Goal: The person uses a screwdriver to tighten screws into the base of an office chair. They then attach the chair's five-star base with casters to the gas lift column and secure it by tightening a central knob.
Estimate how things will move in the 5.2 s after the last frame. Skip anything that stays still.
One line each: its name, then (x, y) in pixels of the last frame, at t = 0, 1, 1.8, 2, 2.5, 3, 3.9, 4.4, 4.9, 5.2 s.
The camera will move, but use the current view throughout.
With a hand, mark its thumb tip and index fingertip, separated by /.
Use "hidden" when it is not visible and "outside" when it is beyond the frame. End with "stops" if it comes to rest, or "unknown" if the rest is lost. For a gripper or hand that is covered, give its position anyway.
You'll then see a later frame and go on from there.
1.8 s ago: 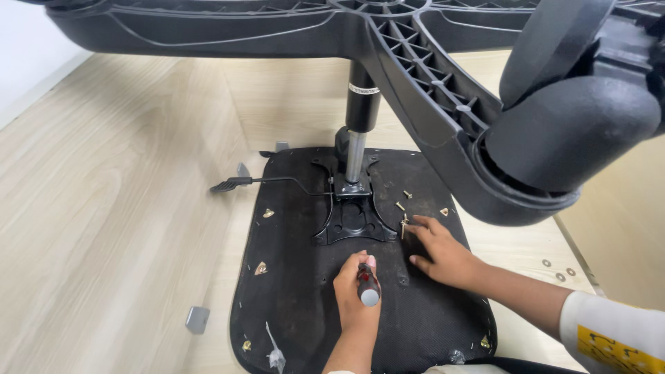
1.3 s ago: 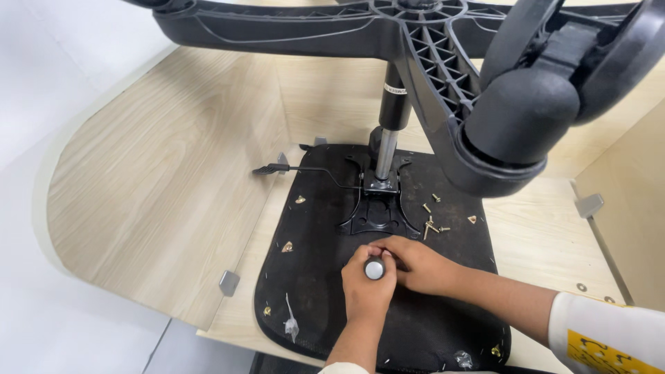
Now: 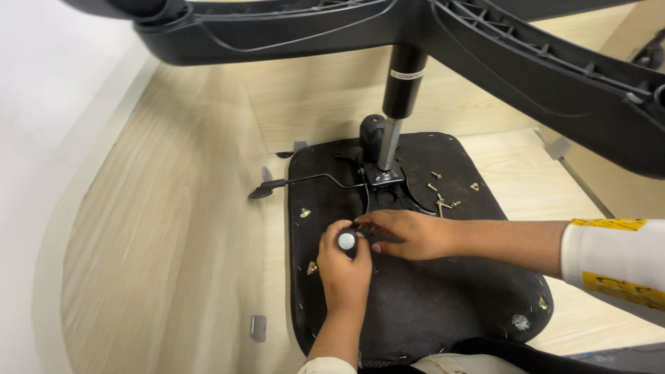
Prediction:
screwdriver with red-black handle and silver cap: (348, 240) (324, 240) (314, 251) (317, 250) (312, 247) (286, 219) (299, 179) (299, 177) (290, 180) (287, 178)
black office chair with five-star base: (384, 176) (385, 176) (366, 179) (363, 181) (361, 179) (351, 180) stops
left hand: (360, 235)/(348, 224) (340, 230)/(327, 220) (333, 238)/(321, 230) (335, 238)/(325, 230) (331, 236)/(321, 227) (297, 215)/(296, 220) (286, 183)/(285, 169) (283, 181)/(283, 168) (289, 183)/(279, 173) (295, 182)/(282, 181)
right hand: (378, 250)/(359, 219) (385, 294)/(346, 246) (392, 308)/(343, 244) (394, 308)/(343, 242) (386, 307)/(344, 241) (302, 226)/(296, 211) (306, 203)/(309, 196) (311, 202)/(319, 200) (300, 208)/(297, 201) (294, 198)/(287, 188)

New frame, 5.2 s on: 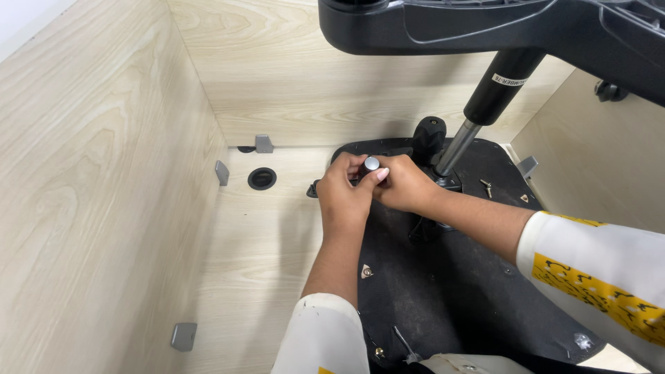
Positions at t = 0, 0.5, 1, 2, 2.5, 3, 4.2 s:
screwdriver with red-black handle and silver cap: (371, 166) (378, 166) (377, 167) (386, 169) (376, 172) (373, 165) (372, 167)
left hand: (386, 171)/(367, 168) (389, 171)/(378, 147) (385, 171)/(378, 156) (390, 180)/(388, 152) (393, 182)/(369, 171) (381, 176)/(369, 162) (379, 171)/(372, 156)
right hand: (370, 188)/(364, 175) (377, 190)/(378, 179) (377, 187)/(377, 180) (384, 188)/(376, 172) (378, 188)/(374, 175) (372, 185)/(368, 160) (369, 185)/(367, 166)

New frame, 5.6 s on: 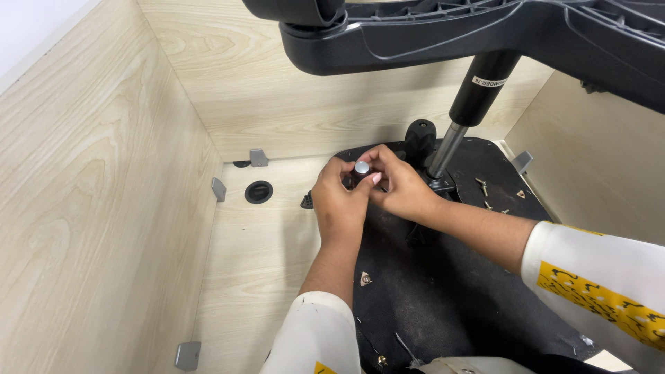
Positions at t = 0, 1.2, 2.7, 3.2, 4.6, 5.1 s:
left hand: (376, 177)/(353, 173) (374, 179)/(358, 164) (372, 170)/(349, 166) (377, 168)/(354, 169) (368, 166)/(357, 173) (364, 161)/(356, 164)

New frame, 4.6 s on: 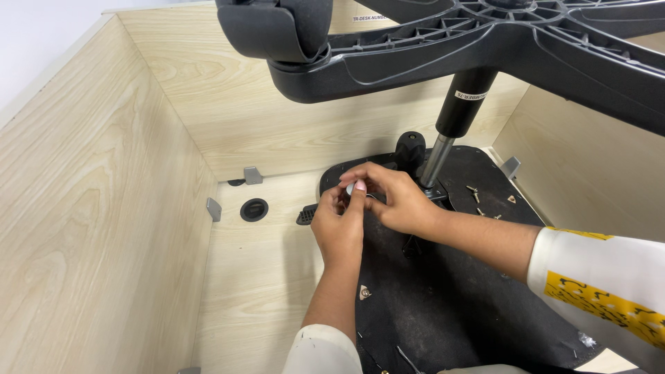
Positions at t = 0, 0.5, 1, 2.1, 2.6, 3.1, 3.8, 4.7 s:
left hand: (360, 183)/(350, 189) (356, 178)/(349, 181) (357, 181)/(357, 179) (359, 180)/(347, 177) (363, 182)/(343, 179) (360, 179)/(348, 179) (362, 182)/(351, 185) (360, 181)/(346, 176)

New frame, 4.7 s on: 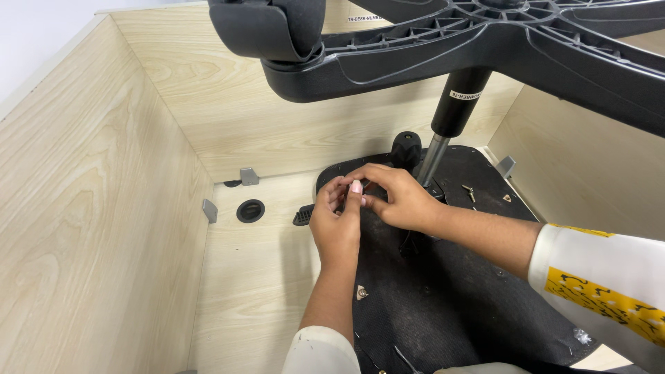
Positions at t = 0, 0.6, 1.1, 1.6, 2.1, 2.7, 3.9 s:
left hand: (357, 182)/(343, 177) (364, 183)/(350, 182) (364, 182)/(348, 181) (364, 183)/(351, 186) (363, 184)/(354, 192) (360, 180)/(351, 183) (358, 178)/(349, 186)

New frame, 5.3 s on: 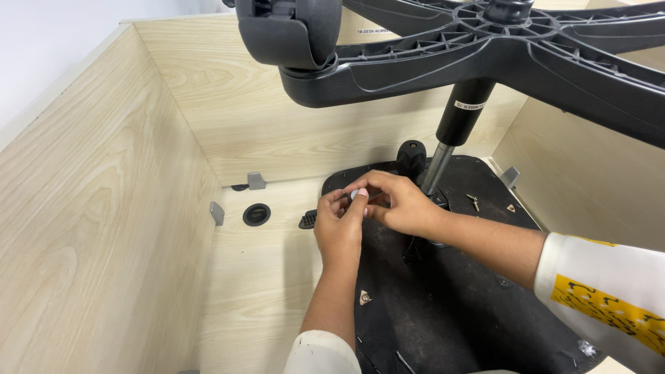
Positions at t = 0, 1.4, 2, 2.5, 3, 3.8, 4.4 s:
left hand: (363, 190)/(343, 192) (369, 191)/(354, 194) (366, 189)/(351, 196) (364, 190)/(351, 196) (373, 190)/(356, 195) (375, 187)/(361, 187) (372, 185)/(361, 185)
right hand: (362, 212)/(347, 191) (363, 208)/(351, 190) (363, 206)/(345, 189) (365, 210)/(343, 193) (376, 211)/(353, 192) (372, 206)/(364, 185) (372, 205)/(362, 183)

